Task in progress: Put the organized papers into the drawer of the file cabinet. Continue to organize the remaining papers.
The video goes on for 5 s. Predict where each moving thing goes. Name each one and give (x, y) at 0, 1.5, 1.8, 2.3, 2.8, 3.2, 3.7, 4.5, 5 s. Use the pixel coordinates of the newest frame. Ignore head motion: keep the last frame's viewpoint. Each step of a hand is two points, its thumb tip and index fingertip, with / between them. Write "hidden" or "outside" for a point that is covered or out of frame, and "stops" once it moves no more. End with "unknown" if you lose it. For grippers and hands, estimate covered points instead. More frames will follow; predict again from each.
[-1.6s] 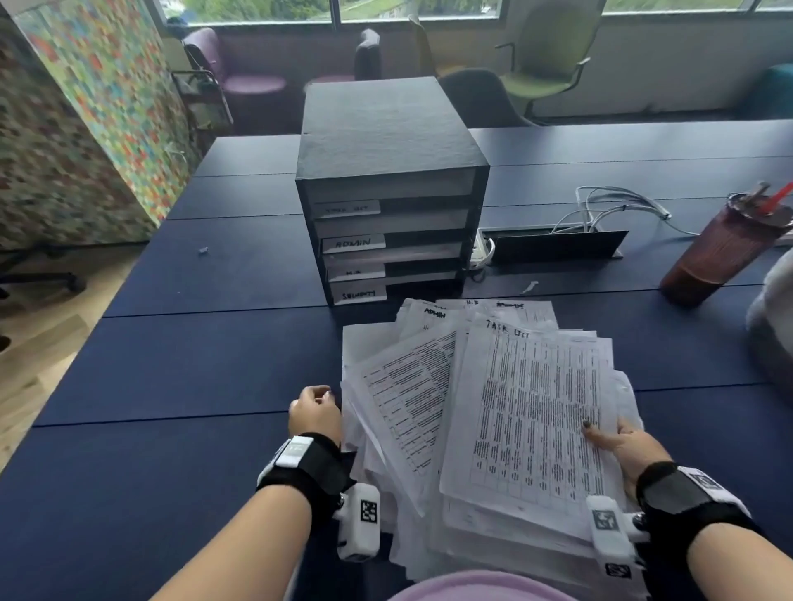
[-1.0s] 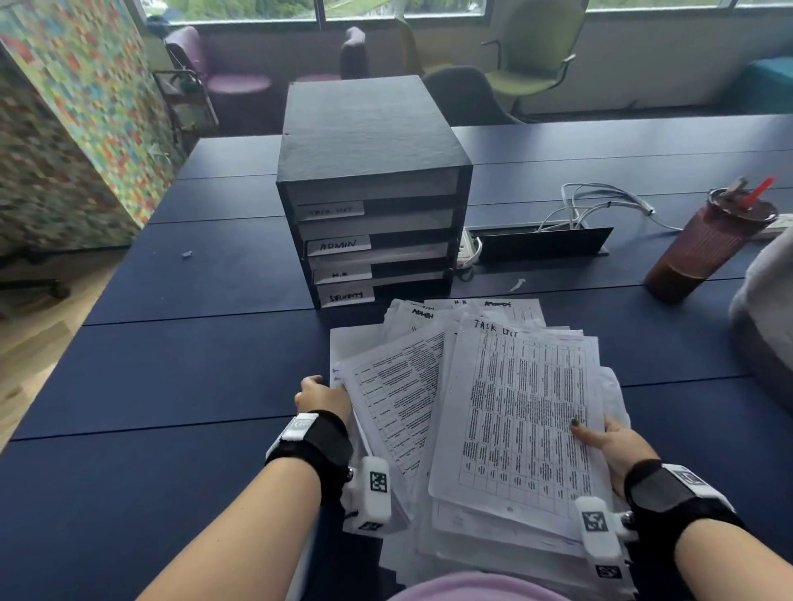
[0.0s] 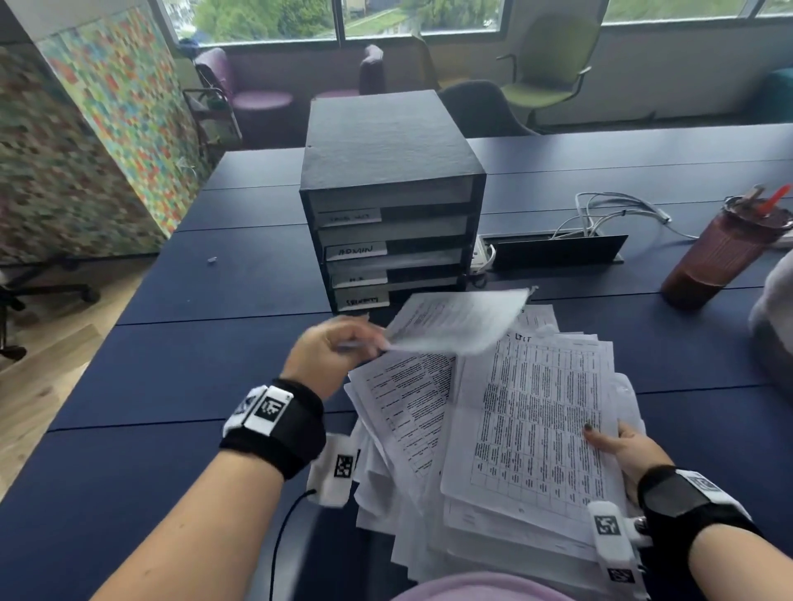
stack of papers headed Task List: (533, 431) (596, 337) (521, 347) (489, 372) (495, 355) (488, 366) (489, 365) (451, 369) (439, 347)
sheaf of papers headed Admin: (456, 322) (413, 391) (454, 440) stops
left hand: (377, 351)/(386, 349) (322, 384)/(336, 377) (383, 353)/(358, 316) (390, 348)/(384, 325) (385, 337)/(376, 316) (396, 350)/(383, 324) (375, 336)/(376, 314) (341, 320)/(353, 303) (337, 294)/(325, 279)
right hand: (576, 424)/(575, 419) (649, 309)/(640, 292) (549, 303)/(545, 298) (572, 354)/(583, 334) (609, 366)/(616, 344) (589, 388)/(599, 380) (574, 386)/(586, 374) (559, 361)/(557, 324) (534, 377)/(516, 353)

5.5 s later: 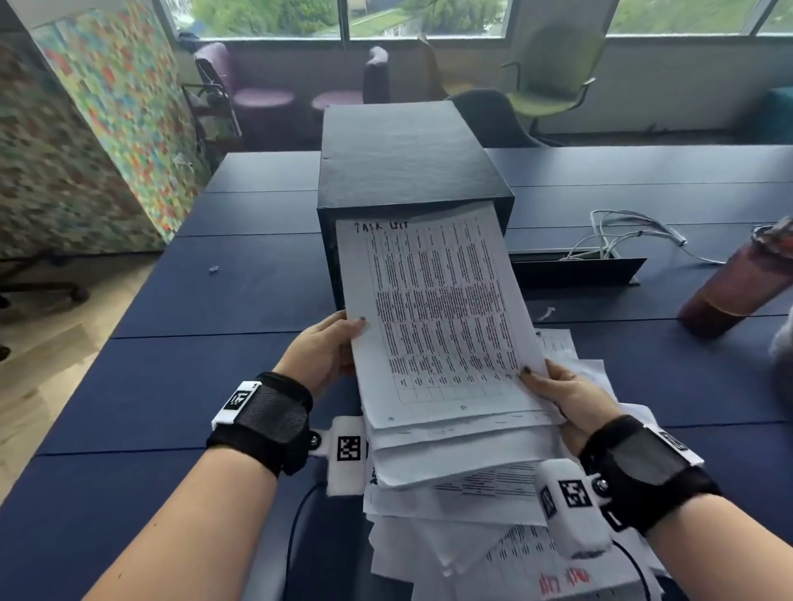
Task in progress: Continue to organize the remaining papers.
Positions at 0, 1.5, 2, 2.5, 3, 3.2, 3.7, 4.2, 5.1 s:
stack of papers headed Task List: (440, 322) (416, 220) (417, 217) hidden hidden hidden hidden hidden hidden
sheaf of papers headed Admin: (458, 498) (458, 498) (458, 498) (477, 435) (472, 460) (517, 486) (590, 528) (573, 523) (573, 511)
Security sheet with red mark: hidden hidden hidden hidden hidden hidden (448, 439) (445, 450) (483, 479)
right hand: (514, 373)/(505, 362) (464, 228)/(468, 217) (468, 245)/(465, 231) (518, 418)/(511, 402) (512, 436)/(508, 394) (512, 427)/(536, 366) (623, 477)/(624, 474) (608, 491)/(614, 489) (610, 458)/(610, 449)

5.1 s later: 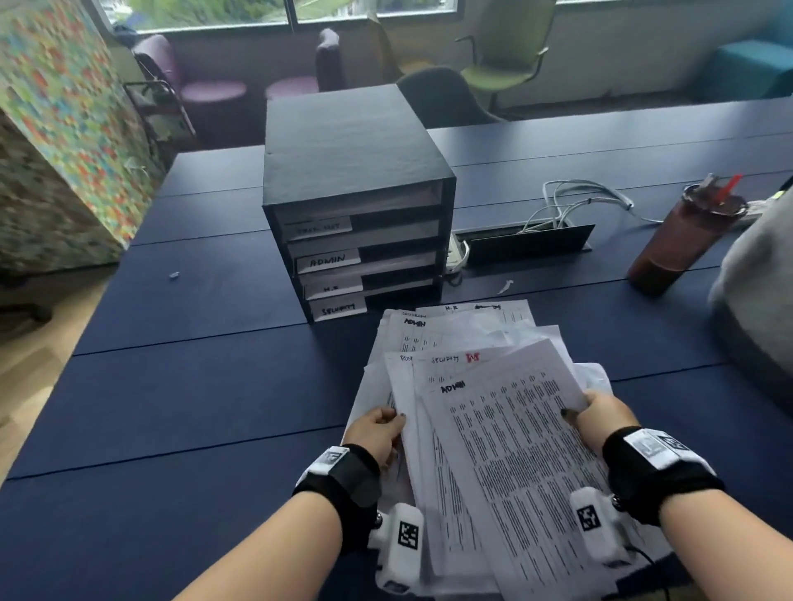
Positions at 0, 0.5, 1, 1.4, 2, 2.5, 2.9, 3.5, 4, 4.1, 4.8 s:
sheaf of papers headed Admin: (527, 465) (568, 432) (472, 425) (455, 426) (483, 457) (503, 438) (510, 430) (510, 381) (414, 434) (398, 413) (425, 407)
Security sheet with red mark: (440, 446) (592, 379) (592, 379) (592, 379) (592, 379) (592, 379) (592, 379) (592, 379) (592, 379) (553, 459) (586, 411)
printed sheet with thin Admin heading: hidden (422, 399) (378, 406) hidden hidden hidden hidden hidden hidden hidden hidden
printed sheet with bold Admin heading: hidden hidden hidden hidden (389, 363) (378, 327) (359, 283) (432, 452) hidden hidden hidden
left hand: (404, 415)/(402, 422) (353, 376)/(361, 372) (358, 386)/(372, 381) (366, 402)/(386, 389) (374, 395)/(374, 386) (307, 343)/(311, 347) (279, 304)/(283, 313) (385, 391)/(369, 377) (355, 354)/(358, 341) (337, 344)/(337, 330) (356, 340)/(358, 325)
right hand: (566, 414)/(567, 406) (606, 379)/(610, 371) (510, 385)/(511, 364) (497, 381)/(516, 328) (527, 385)/(527, 376) (539, 371)/(544, 374) (539, 370)/(545, 372) (520, 368)/(523, 365) (499, 389)/(506, 359) (499, 412)/(501, 371) (496, 343)/(486, 341)

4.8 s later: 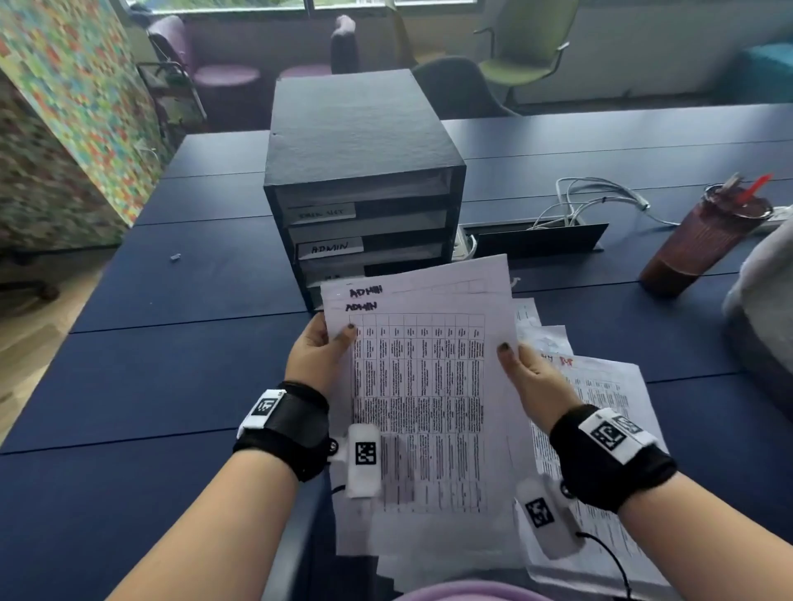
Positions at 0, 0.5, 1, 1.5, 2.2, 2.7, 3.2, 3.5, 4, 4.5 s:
sheaf of papers headed Admin: (421, 403) (427, 463) (419, 463) (419, 431) (540, 428) (546, 435) (549, 431) (570, 418) (517, 441) (546, 432)
printed sheet with red heading: hidden hidden hidden hidden (430, 411) (410, 392) (351, 328) (366, 413) (422, 424) hidden
printed sheet headed Admin: hidden hidden hidden hidden hidden hidden (441, 448) (441, 448) (437, 430) (433, 411)
left hand: (354, 330)/(356, 315) (360, 372)/(352, 331) (353, 355)/(354, 349) (354, 358)/(351, 355) (392, 390)/(383, 383) (343, 357)/(341, 359) (258, 328)/(267, 320) (281, 368)/(288, 357) (403, 385)/(418, 375) (407, 396)/(391, 390)
right hand: (499, 340)/(488, 338) (476, 424)/(469, 416) (466, 428)/(470, 412) (477, 417)/(472, 397) (608, 426)/(602, 414) (602, 430)/(599, 420) (602, 428)/(598, 414) (628, 430)/(618, 412) (584, 431)/(568, 414) (610, 436)/(609, 421)

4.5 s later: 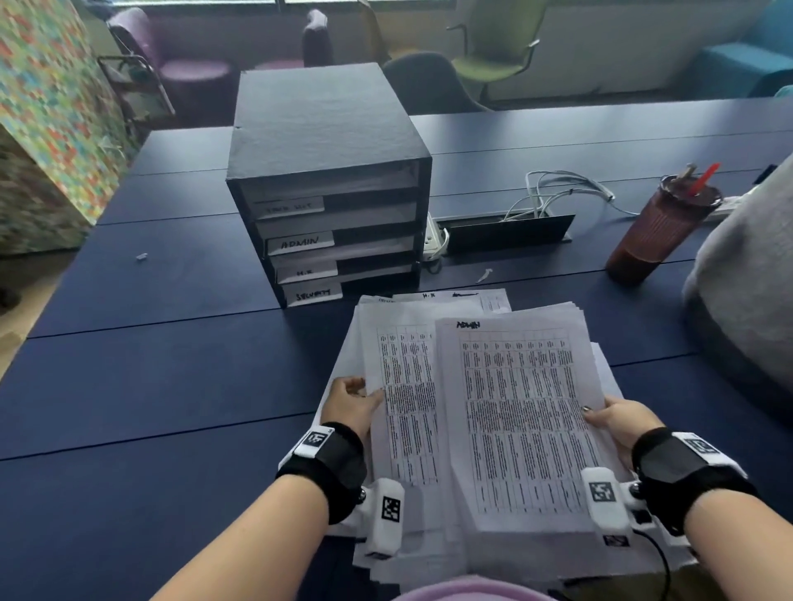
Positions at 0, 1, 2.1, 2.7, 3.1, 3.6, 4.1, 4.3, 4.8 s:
sheaf of papers headed Admin: (518, 419) (503, 412) (468, 424) (459, 422) (465, 430) (495, 413) (488, 394) (460, 388) (451, 410)
printed sheet headed Admin: (409, 403) (364, 312) (330, 411) (268, 504) (268, 504) hidden hidden hidden hidden
printed sheet headed Admin: hidden hidden hidden (360, 383) (365, 433) (328, 363) (360, 397) (359, 393) hidden
left hand: (381, 389)/(365, 383) (298, 341)/(303, 335) (412, 394)/(433, 353) (353, 475)/(362, 434) (339, 481)/(350, 461) (269, 289)/(283, 285) (304, 342)/(315, 328) (346, 351)/(357, 343) (393, 352)/(383, 346)
right hand: (578, 419)/(576, 404) (545, 392)/(536, 376) (490, 396)/(480, 371) (519, 408)/(504, 389) (519, 417)/(511, 393) (544, 419)/(535, 399) (525, 399)/(518, 377) (517, 389)/(507, 371) (508, 393)/(503, 388)

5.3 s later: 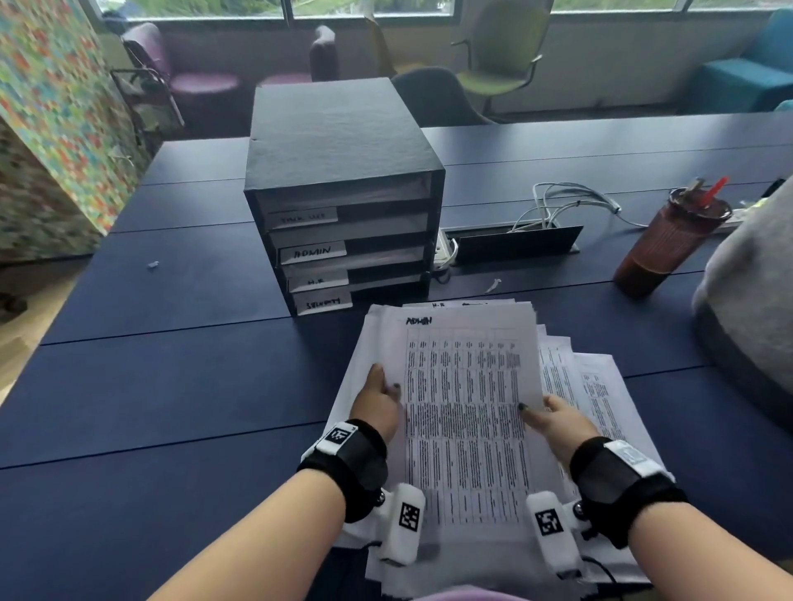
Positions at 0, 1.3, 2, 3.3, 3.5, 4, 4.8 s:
sheaf of papers headed Admin: (468, 424) (541, 436) (540, 438) (555, 443) (556, 443) (546, 441) (546, 436)
printed sheets headed HR: hidden (419, 440) (400, 435) (472, 405) (478, 399) (457, 416) (466, 424)
left hand: (390, 381)/(395, 376) (435, 394)/(442, 415) (373, 405)/(358, 375) (495, 418)/(505, 410) (482, 406)/(493, 416) (459, 407)/(470, 406) (452, 427)/(446, 434)
right hand: (515, 409)/(519, 403) (590, 432)/(594, 433) stops

